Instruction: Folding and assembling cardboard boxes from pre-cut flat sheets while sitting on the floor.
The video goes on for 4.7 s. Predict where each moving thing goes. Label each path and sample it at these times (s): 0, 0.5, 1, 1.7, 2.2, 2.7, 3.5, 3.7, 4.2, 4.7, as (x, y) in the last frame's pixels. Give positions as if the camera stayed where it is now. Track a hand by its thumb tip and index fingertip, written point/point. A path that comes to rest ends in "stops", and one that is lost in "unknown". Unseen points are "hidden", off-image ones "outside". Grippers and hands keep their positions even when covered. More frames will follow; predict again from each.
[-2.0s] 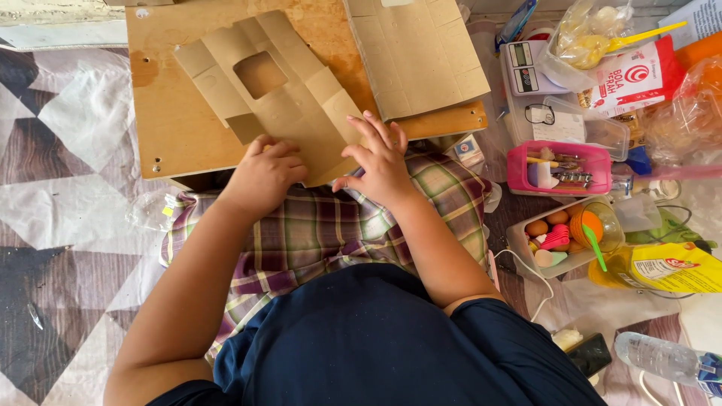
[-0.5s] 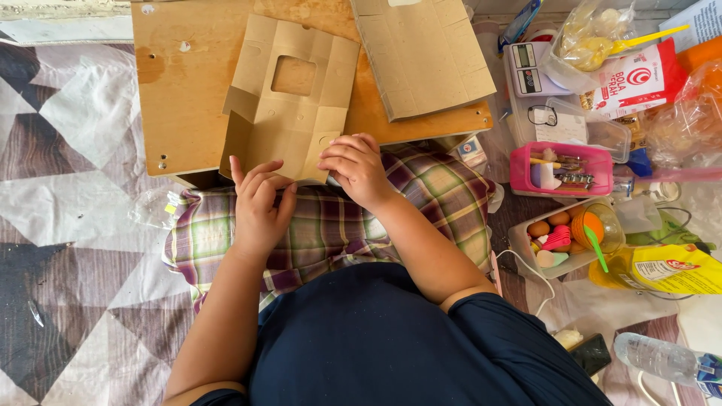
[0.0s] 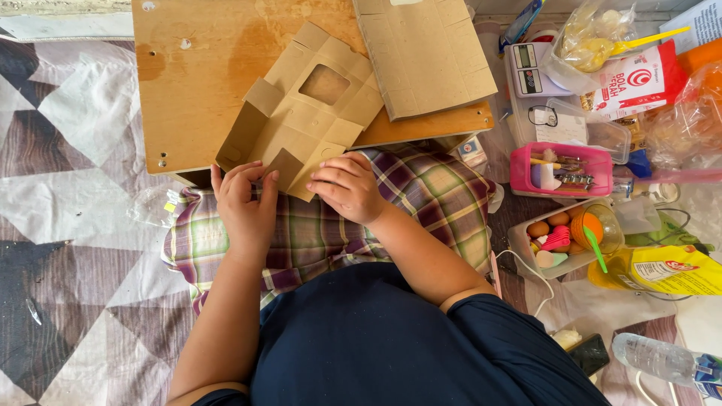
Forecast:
left hand: (274, 169)/(266, 174) (275, 173)/(264, 169) (285, 181)/(273, 169) (286, 182)/(277, 168) (286, 183)/(278, 171) (288, 182)/(282, 166) (288, 183)/(278, 172) (288, 182)/(279, 172) stops
right hand: (309, 186)/(307, 187) (299, 188)/(301, 187) (291, 179)/(292, 182) (292, 181)/(293, 185) (291, 180)/(292, 184) (291, 176)/(290, 182) (294, 179)/(293, 184) stops

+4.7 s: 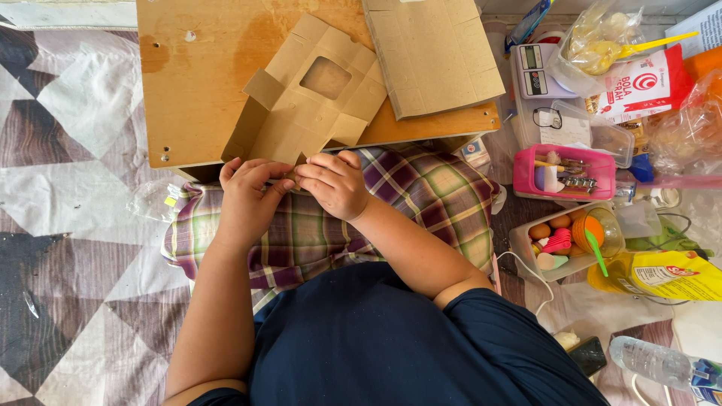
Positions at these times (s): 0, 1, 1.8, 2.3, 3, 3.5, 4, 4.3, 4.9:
left hand: (295, 181)/(289, 168) (295, 175)/(290, 175) (290, 170)/(293, 169) (289, 168)/(286, 170) (303, 167)/(286, 168) (298, 180)/(292, 181) (294, 180)/(284, 176) (289, 175)/(281, 175) (274, 166)/(265, 172)
right hand: (296, 178)/(295, 181) (300, 170)/(308, 174) (304, 170)/(307, 168) (294, 175)/(305, 176) (300, 159)/(302, 156) (288, 163)/(294, 168) (284, 181)/(286, 178) (283, 174)/(285, 176) (288, 137)/(290, 137)

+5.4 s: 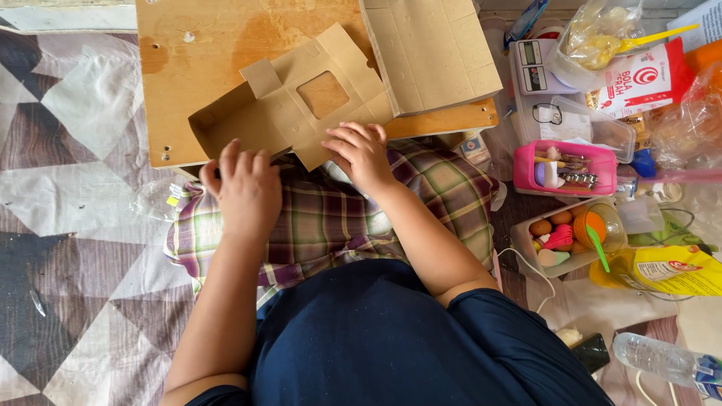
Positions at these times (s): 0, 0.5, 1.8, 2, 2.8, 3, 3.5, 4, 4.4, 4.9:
brown cardboard box with clear window: (291, 109) (297, 113) (314, 101) (317, 99) (325, 99) (323, 98) (321, 97) (314, 98) (310, 99) (308, 103)
left hand: (275, 166)/(267, 153) (284, 165)/(290, 165) (298, 143)/(300, 143) (300, 140)/(303, 142) (311, 141)/(317, 141) (314, 138)/(319, 139) (315, 142)/(334, 134) (321, 147)/(336, 135) (320, 148)/(332, 137) (316, 142)/(331, 135)
right hand: (326, 153)/(324, 143) (325, 132)/(326, 131) (309, 144)/(310, 143) (313, 148)/(314, 151) (325, 154)/(326, 159) (328, 153)/(325, 156) (329, 140)/(334, 150) (331, 133)/(334, 145) (334, 130)/(333, 140) (345, 138)/(336, 143)

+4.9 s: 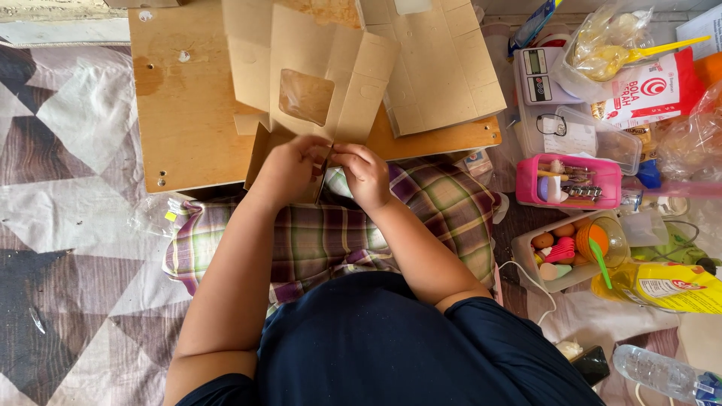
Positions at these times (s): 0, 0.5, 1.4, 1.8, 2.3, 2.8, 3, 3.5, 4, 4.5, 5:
brown cardboard box with clear window: (302, 115) (303, 110) (301, 112) (305, 111) (288, 114) (286, 113) (284, 110) (288, 102) (279, 115) (269, 112) (258, 120)
left hand: (312, 154)/(327, 146) (319, 147)/(326, 144) (319, 150)/(320, 149) (320, 150)/(321, 149) (326, 155)/(318, 158) (318, 152)/(311, 157) (322, 147)/(316, 153) (295, 149)/(297, 141) (249, 181)/(270, 164) (286, 159)/(283, 164) (282, 154)/(280, 157)
right hand: (341, 151)/(332, 157) (333, 154)/(333, 148) (344, 143)/(336, 153) (349, 150)/(335, 152) (353, 176)/(339, 139) (331, 179)/(326, 142) (320, 182)/(326, 141) (341, 162)/(330, 133) (349, 114)/(336, 109) (336, 97)/(322, 92) (325, 159)/(321, 161)

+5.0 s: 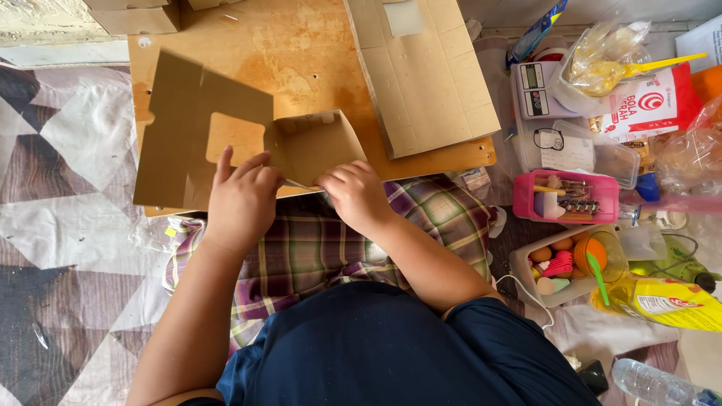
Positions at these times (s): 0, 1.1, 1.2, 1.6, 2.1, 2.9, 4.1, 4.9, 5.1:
brown cardboard box with clear window: (255, 144) (273, 139) (273, 139) (277, 139) (279, 138) (277, 149) stops
left hand: (279, 177)/(277, 180) (311, 165)/(306, 169) (311, 163)/(307, 167) (315, 163)/(312, 167) (316, 165)/(309, 169) (319, 161)/(313, 164) (325, 163)/(318, 168) (321, 177)/(322, 172) (321, 176)/(319, 173)
right hand: (322, 181)/(317, 183) (321, 183)/(324, 185) (323, 181)/(323, 183) (324, 177)/(324, 181) (325, 173)/(324, 177) (330, 169)/(323, 174) (330, 168)/(327, 174) (339, 149)/(330, 146) (332, 163)/(337, 170)

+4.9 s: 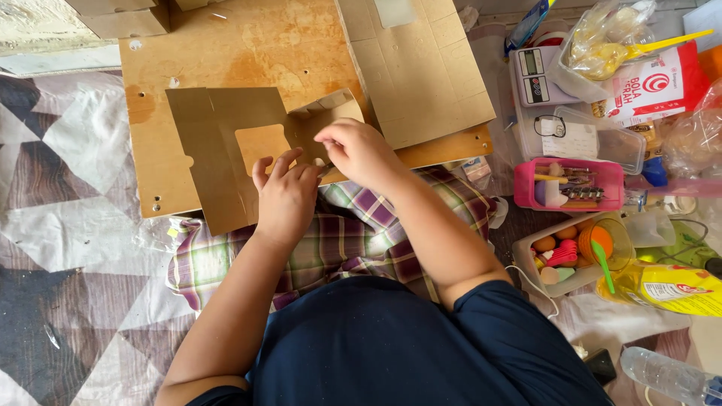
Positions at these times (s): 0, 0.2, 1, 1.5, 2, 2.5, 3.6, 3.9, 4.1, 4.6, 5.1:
brown cardboard box with clear window: (273, 151) (274, 149) (287, 142) (289, 130) (293, 138) (298, 148) (298, 131) stops
left hand: (315, 175)/(317, 170) (316, 174)/(314, 171) (319, 174)/(317, 177) (311, 171)/(314, 180) (249, 220)/(232, 222) (240, 198)/(244, 191) (270, 192)/(264, 189) (268, 190)/(265, 189) (288, 180)/(287, 176) (289, 175)/(283, 182) (292, 182)/(294, 183)
right hand: (332, 146)/(323, 143) (327, 160)/(332, 167) (329, 170)/(327, 173) (348, 128)/(346, 113) (356, 135)/(340, 131) (320, 93)/(310, 93) (314, 192)/(307, 189) (313, 192)/(309, 191) (312, 194)/(308, 191) (312, 196)/(310, 195) (304, 185)/(308, 193)

